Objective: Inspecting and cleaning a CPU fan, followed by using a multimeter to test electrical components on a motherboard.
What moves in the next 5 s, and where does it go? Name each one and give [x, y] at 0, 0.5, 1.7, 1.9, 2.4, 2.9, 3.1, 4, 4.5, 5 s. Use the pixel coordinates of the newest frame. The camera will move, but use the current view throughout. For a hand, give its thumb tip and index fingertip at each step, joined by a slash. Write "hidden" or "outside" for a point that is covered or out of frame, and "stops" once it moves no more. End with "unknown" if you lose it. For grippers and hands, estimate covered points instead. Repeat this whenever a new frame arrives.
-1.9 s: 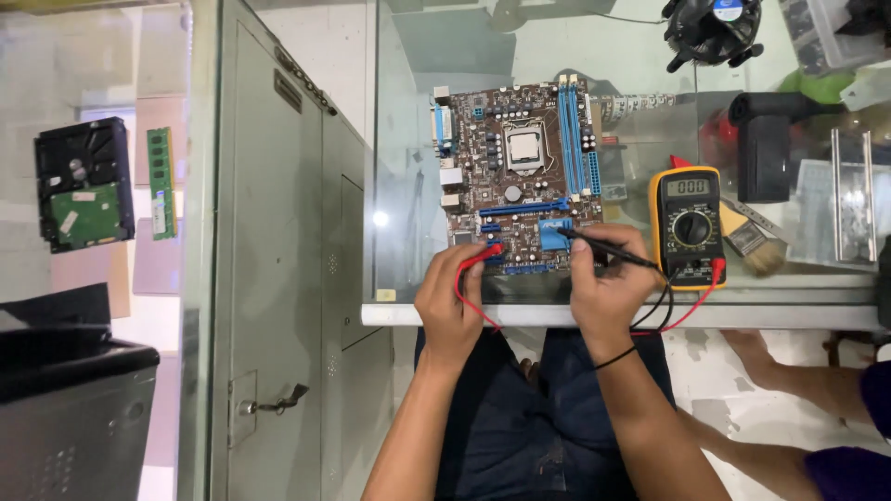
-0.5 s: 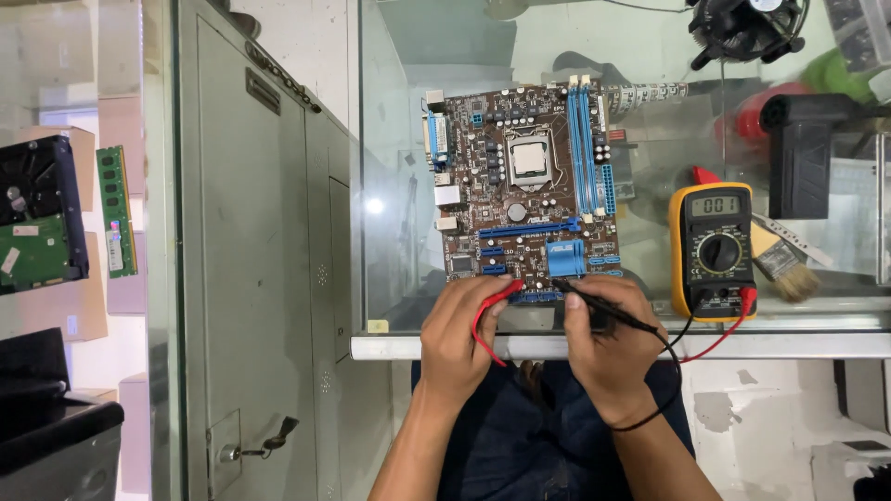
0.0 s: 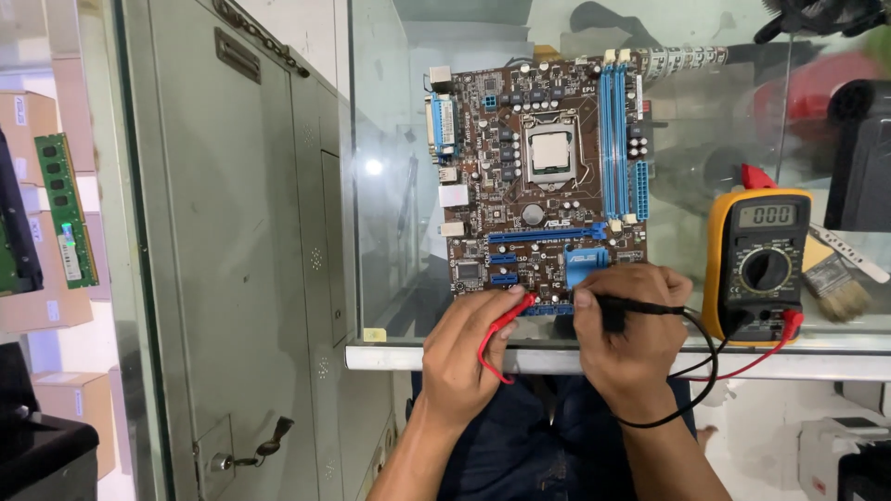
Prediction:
red multimeter probe: [519, 306] [519, 305] [525, 301] [524, 299] [525, 304] [520, 317] [513, 309] [565, 333] [572, 321] [566, 303]
black multimeter probe: [620, 305] [614, 299] [609, 290] [608, 290] [611, 289] [694, 323] [699, 311] [702, 350] [664, 348] [657, 345]
left hand: [507, 321]/[515, 292] [511, 318]/[516, 289] [507, 315]/[518, 289] [509, 311]/[517, 287] [511, 312]/[520, 291] [501, 310]/[515, 294] [481, 307]/[497, 291] [543, 332]/[554, 319] [553, 327]/[563, 313] [560, 320]/[565, 302]
right hand: [583, 290]/[586, 292] [575, 285]/[580, 289] [575, 283]/[579, 287] [575, 284]/[579, 287] [577, 283]/[577, 288] [689, 311]/[667, 307] [697, 305]/[676, 302] [675, 330]/[671, 328] [635, 313]/[639, 314] [616, 307]/[626, 315]

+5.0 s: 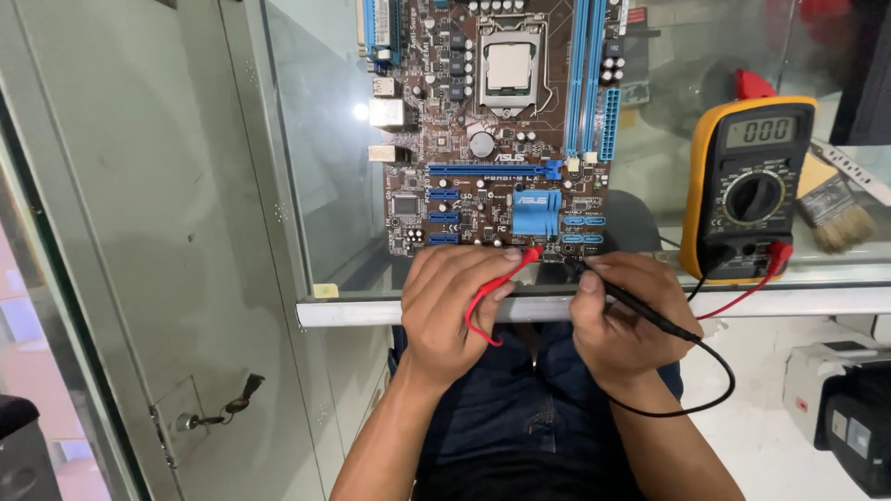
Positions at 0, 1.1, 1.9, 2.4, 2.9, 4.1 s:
red multimeter probe: [521, 262] [532, 259] [535, 260] [543, 257] stops
left hand: [513, 282]/[520, 260] [522, 283]/[534, 262] [524, 283]/[535, 262] [526, 284]/[535, 264] stops

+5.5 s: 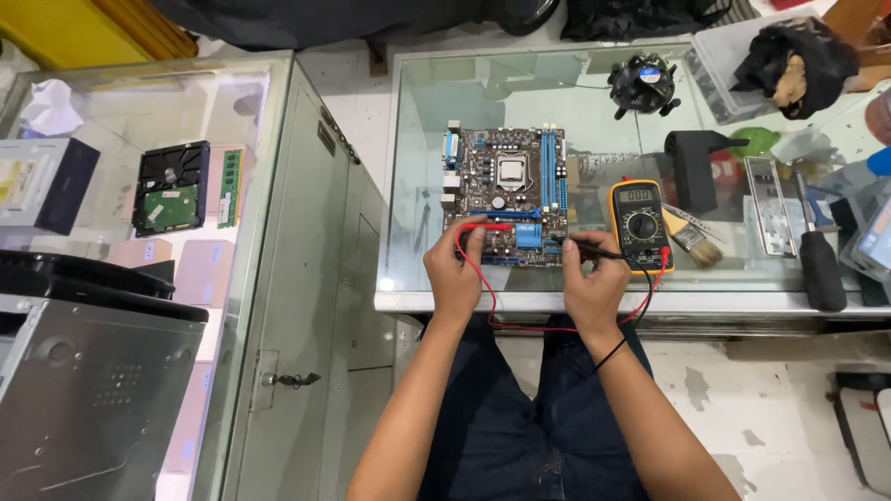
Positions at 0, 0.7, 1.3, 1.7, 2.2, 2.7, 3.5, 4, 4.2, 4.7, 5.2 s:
red multimeter probe: [493, 225] [499, 187] [499, 186] [502, 187] stops
black multimeter probe: [590, 249] [556, 162] [551, 174] stops
left hand: [479, 227]/[485, 218] [494, 192]/[499, 181] [497, 193]/[501, 181] [496, 196]/[502, 183] stops
right hand: [572, 237]/[574, 238] [534, 162]/[539, 168] [533, 169]/[537, 180] stops

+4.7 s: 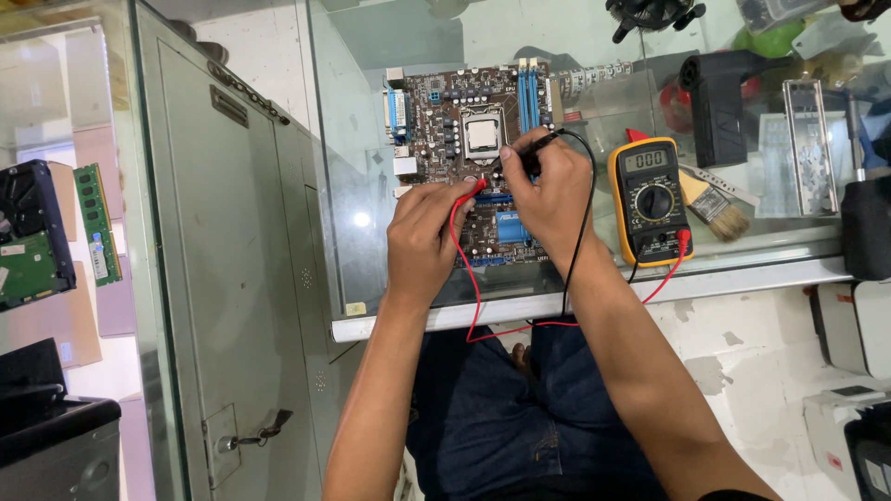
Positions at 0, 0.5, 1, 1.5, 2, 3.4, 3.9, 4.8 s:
red multimeter probe: [475, 188] [476, 189] [475, 190] [475, 190] [475, 189] [475, 188] [415, 236] [398, 237]
black multimeter probe: [533, 146] [532, 145] [533, 146] [534, 147] [535, 147] [537, 148] [584, 153] [559, 167]
left hand: [471, 201]/[476, 182] [471, 200]/[477, 181] [471, 200]/[476, 181] [470, 201]/[476, 182] [471, 200]/[476, 181] [470, 199]/[475, 182] [402, 247]/[403, 232] [394, 247]/[390, 235]
right hand: [509, 147]/[513, 155] [508, 146]/[513, 156] [509, 147]/[513, 154] [509, 146]/[514, 156] [509, 146]/[513, 156] [515, 143]/[518, 156] [570, 135]/[561, 141] [531, 155]/[532, 153]

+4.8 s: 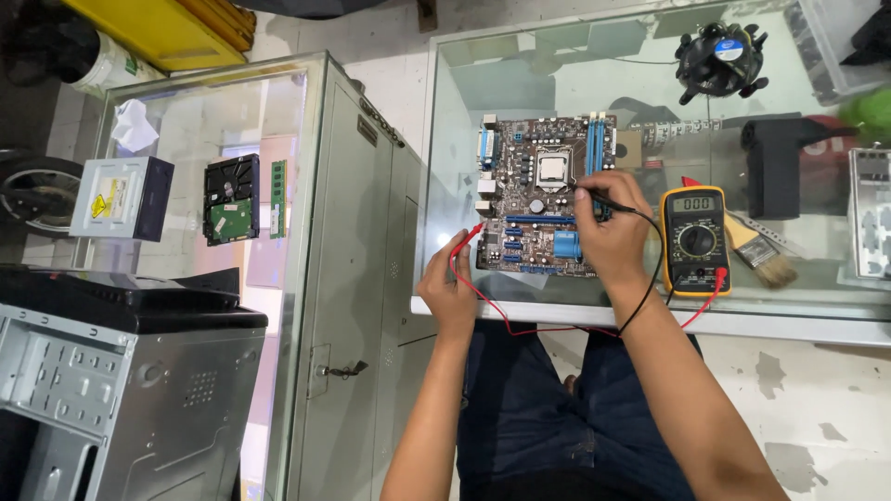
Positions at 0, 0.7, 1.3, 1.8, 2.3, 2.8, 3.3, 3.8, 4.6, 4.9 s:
black multimeter probe: [603, 200] [551, 228] [510, 242] [509, 239] [513, 238] [514, 242] [515, 237] stops
right hand: [581, 189]/[582, 188] [536, 217]/[540, 211] [500, 226]/[501, 227] [497, 220]/[498, 221] [499, 226]/[501, 225] [500, 233]/[503, 231] unknown

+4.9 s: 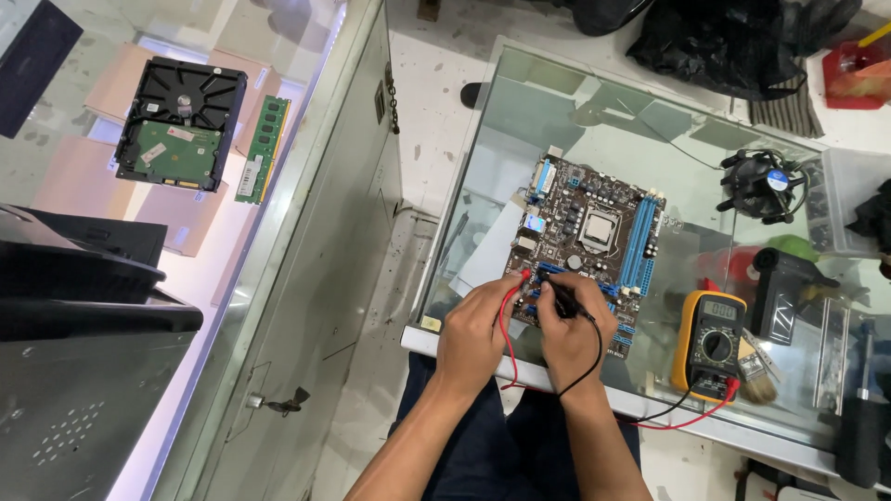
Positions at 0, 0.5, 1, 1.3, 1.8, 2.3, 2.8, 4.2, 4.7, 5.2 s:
red multimeter probe: [521, 281] [498, 284] [485, 301] [486, 301] [491, 298] [491, 297] [493, 296] stops
black multimeter probe: [564, 295] [577, 313] [566, 321] [546, 317] [542, 320] [543, 318] stops
left hand: [519, 293]/[526, 277] [486, 292]/[489, 277] [470, 304]/[471, 282] [479, 305]/[480, 287] [488, 305]/[489, 289] [488, 305]/[491, 291] [491, 304]/[494, 290] stops
right hand: [552, 280]/[553, 279] [568, 293]/[568, 292] [545, 303]/[549, 304] [526, 302]/[529, 304] stops

